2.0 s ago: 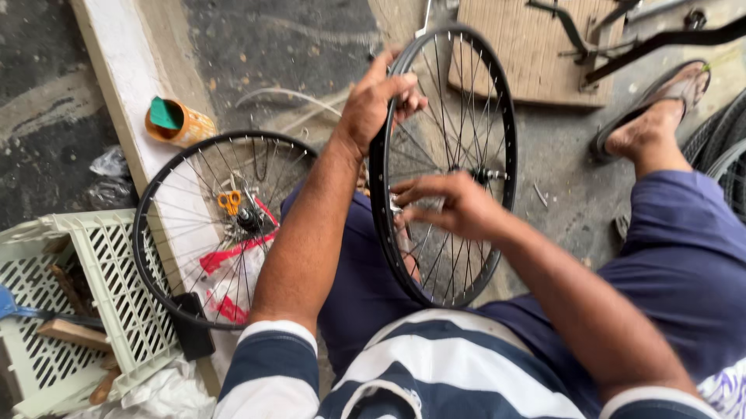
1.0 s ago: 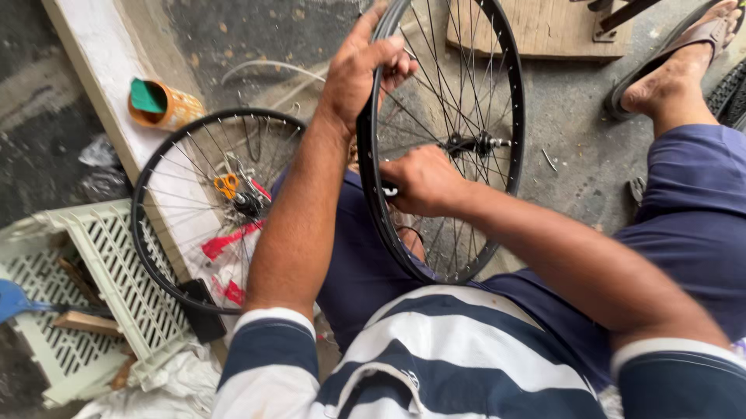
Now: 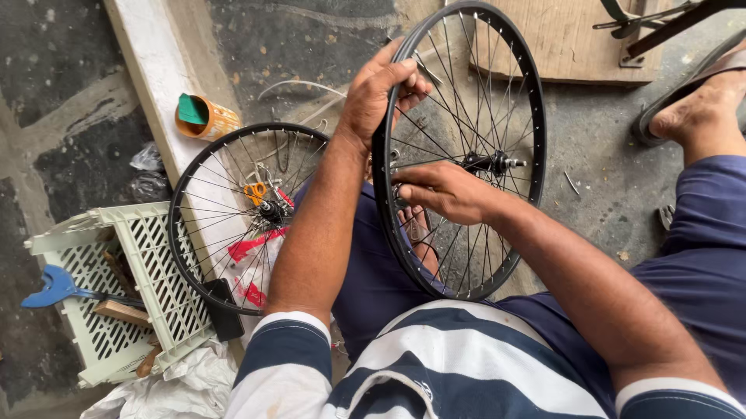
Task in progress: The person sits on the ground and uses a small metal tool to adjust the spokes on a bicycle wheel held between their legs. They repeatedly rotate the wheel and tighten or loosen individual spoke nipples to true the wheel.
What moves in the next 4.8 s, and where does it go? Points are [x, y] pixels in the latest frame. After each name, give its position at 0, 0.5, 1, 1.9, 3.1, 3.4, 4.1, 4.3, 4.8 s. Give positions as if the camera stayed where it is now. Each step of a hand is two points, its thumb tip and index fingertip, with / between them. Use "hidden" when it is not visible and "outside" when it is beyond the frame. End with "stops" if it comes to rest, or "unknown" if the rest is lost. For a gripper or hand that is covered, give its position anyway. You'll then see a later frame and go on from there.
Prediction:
small metal spoke wrench: [399, 192] [400, 194] [401, 195] [402, 196] [407, 225] [415, 216] [403, 205] [403, 205] [397, 203]
left hand: [408, 63]/[405, 37] [414, 62]/[412, 42] [413, 62]/[414, 36] [412, 61]/[411, 38] [398, 57]/[425, 63] [399, 63]/[426, 71] [400, 65]/[428, 76] [400, 69]/[427, 81] [395, 65]/[410, 74]
right hand: [400, 193]/[391, 180] [403, 206]/[411, 194] [398, 202]/[392, 194] [403, 217]/[403, 187] [410, 244]/[411, 234] [425, 231]/[422, 217] [406, 212]/[399, 190] [418, 216]/[412, 211] [397, 218]/[401, 192]

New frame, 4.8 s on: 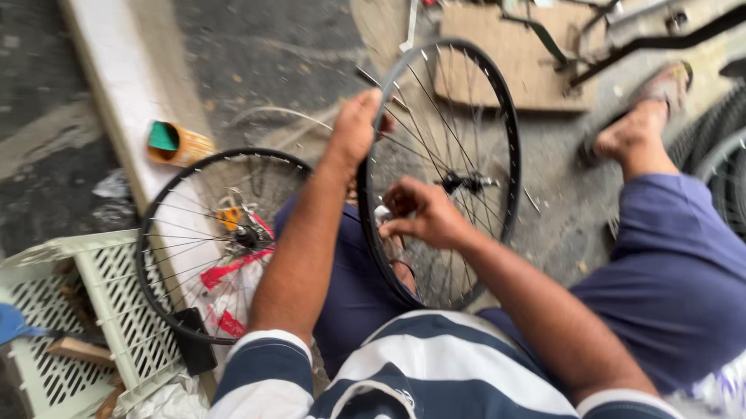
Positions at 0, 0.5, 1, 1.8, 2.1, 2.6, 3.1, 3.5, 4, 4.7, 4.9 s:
small metal spoke wrench: [382, 215] [401, 210] [385, 214] [382, 224] [382, 220] [384, 227] [384, 228] [389, 223] stops
left hand: [378, 89]/[391, 97] [300, 124]/[322, 125] [386, 65]/[376, 46] [388, 114]/[383, 94] [389, 113]/[384, 93] [391, 118]/[385, 97] [393, 113]/[388, 95] [391, 108]/[392, 101] [388, 109]/[389, 102] [389, 110]/[390, 102] [393, 106]/[394, 95]
right hand: [383, 229]/[386, 205] [397, 225]/[388, 203] [390, 217]/[375, 203] [385, 232]/[386, 217] [383, 226]/[386, 213] [389, 230]/[384, 214] [389, 231]/[385, 215] [393, 239]/[391, 221] [395, 235]/[390, 220] [396, 238]/[383, 209] [397, 238]/[398, 218]

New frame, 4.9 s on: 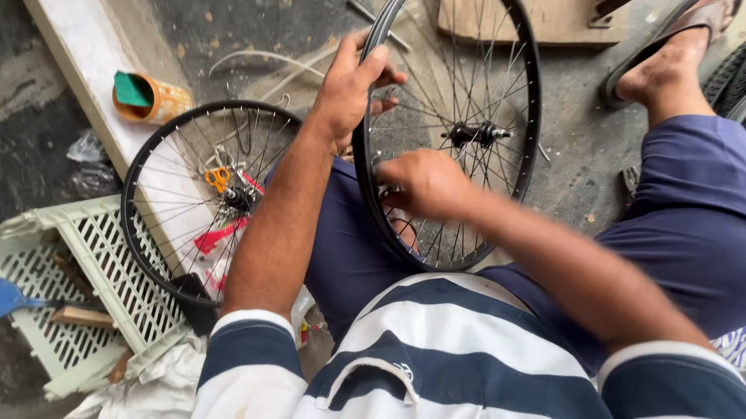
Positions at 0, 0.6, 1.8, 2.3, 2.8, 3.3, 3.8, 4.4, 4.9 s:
small metal spoke wrench: [384, 190] [387, 194] [386, 187] [395, 202] [390, 165] [393, 169] [395, 171] [402, 180] [406, 186]
left hand: [382, 54]/[382, 40] [381, 52]/[380, 34] [379, 49]/[378, 38] [374, 43]/[385, 45] [367, 44]/[386, 62] [380, 44]/[400, 60] [376, 50]/[398, 65] [341, 78]/[265, 30] outside
right hand: [392, 206]/[391, 184] [393, 213]/[382, 197] [388, 208]/[382, 176] [399, 212]/[396, 198] [392, 184]/[394, 166] [382, 171]/[389, 155] [392, 185]/[395, 161] [390, 198]/[386, 169] [393, 201]/[390, 170]

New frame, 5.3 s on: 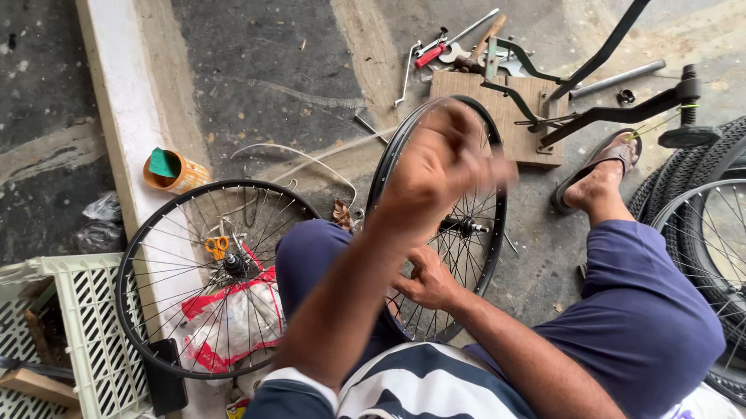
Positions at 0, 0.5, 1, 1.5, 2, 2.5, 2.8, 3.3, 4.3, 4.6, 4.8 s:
small metal spoke wrench: [407, 269] [396, 268] [387, 267] [382, 267] [386, 262] [393, 261] [402, 260] [395, 263] [377, 268] [378, 271] [376, 273]
left hand: [500, 159]/[463, 128] [487, 167]/[434, 159] [404, 155]/[400, 168] [401, 152]/[401, 160] [401, 157]/[400, 165] [385, 203]/[356, 188] [381, 258]/[348, 241] [471, 196]/[447, 122] [400, 160]/[396, 165] [398, 157]/[393, 170] [398, 154]/[395, 169]
right hand: [388, 278]/[385, 257] [390, 284]/[385, 243] [389, 263]/[387, 251] [382, 263]/[386, 256] [390, 272]/[392, 259] [391, 272]/[384, 257] [387, 269]/[385, 257] [382, 271]/[383, 259] [384, 280]/[377, 261] [375, 279]/[381, 262] [379, 269]/[375, 245]

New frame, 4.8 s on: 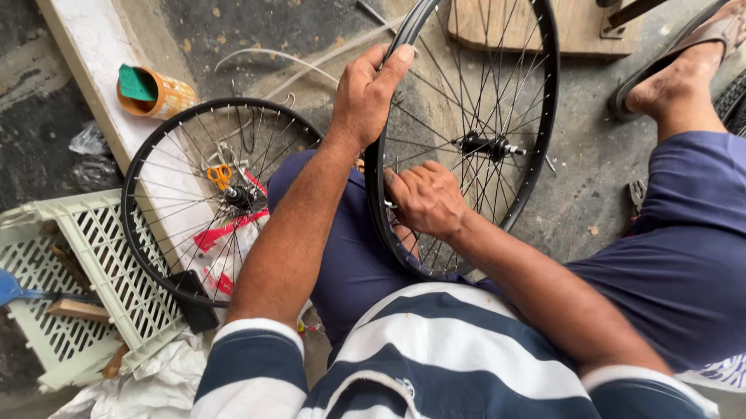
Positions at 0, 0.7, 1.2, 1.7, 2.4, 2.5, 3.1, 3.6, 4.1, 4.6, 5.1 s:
small metal spoke wrench: [390, 204] [392, 200] [392, 209] [393, 206] [393, 204] [394, 202] [393, 206] [395, 196] [406, 195] [394, 180] [395, 187]
left hand: [408, 51]/[406, 73] [406, 56]/[408, 69] [407, 62]/[403, 77] [409, 65]/[409, 75] [413, 62]/[408, 83] [411, 61]/[407, 77] [409, 62]/[402, 78] [413, 52]/[409, 64] [426, 62]/[412, 21] [412, 63]/[407, 44] [410, 71]/[406, 53]
right hand: [394, 199]/[388, 171] [399, 219]/[396, 202] [390, 215]/[392, 197] [403, 224]/[401, 201] [398, 218]/[389, 197] [395, 219]/[395, 195] [396, 211]/[386, 184] [395, 206]/[403, 191] [412, 219]/[411, 203] [395, 178]/[390, 173] [402, 199]/[404, 188]

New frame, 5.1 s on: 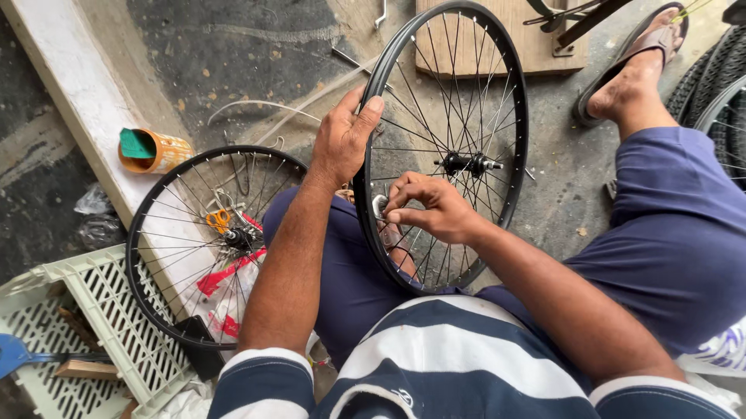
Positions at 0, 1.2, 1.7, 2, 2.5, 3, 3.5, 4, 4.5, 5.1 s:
black spoked bicycle wheel: [442, 151] [436, 152] [423, 162] [422, 165] [422, 162] [441, 160] [450, 156] [454, 149] [456, 152] [449, 155]
small metal spoke wrench: [380, 207] [382, 209] [393, 211] [398, 215] [393, 219] [381, 207] [383, 211] [386, 203] [388, 211] [383, 210]
left hand: [379, 102]/[376, 87] [376, 97]/[382, 102] [379, 98]/[389, 112] [379, 100]/[391, 110] [376, 99]/[378, 114] [375, 91]/[365, 106] [379, 95]/[369, 117] [379, 88]/[375, 108] [385, 94]/[378, 112] [382, 92]/[375, 114]
right hand: [388, 218]/[389, 208] [390, 227]/[398, 206] [395, 222]/[379, 204] [399, 226]/[384, 213] [394, 228]/[390, 206] [376, 219]/[380, 200] [388, 227]/[376, 206] [401, 224]/[393, 203] [389, 217]/[385, 201] [388, 222]/[376, 197]

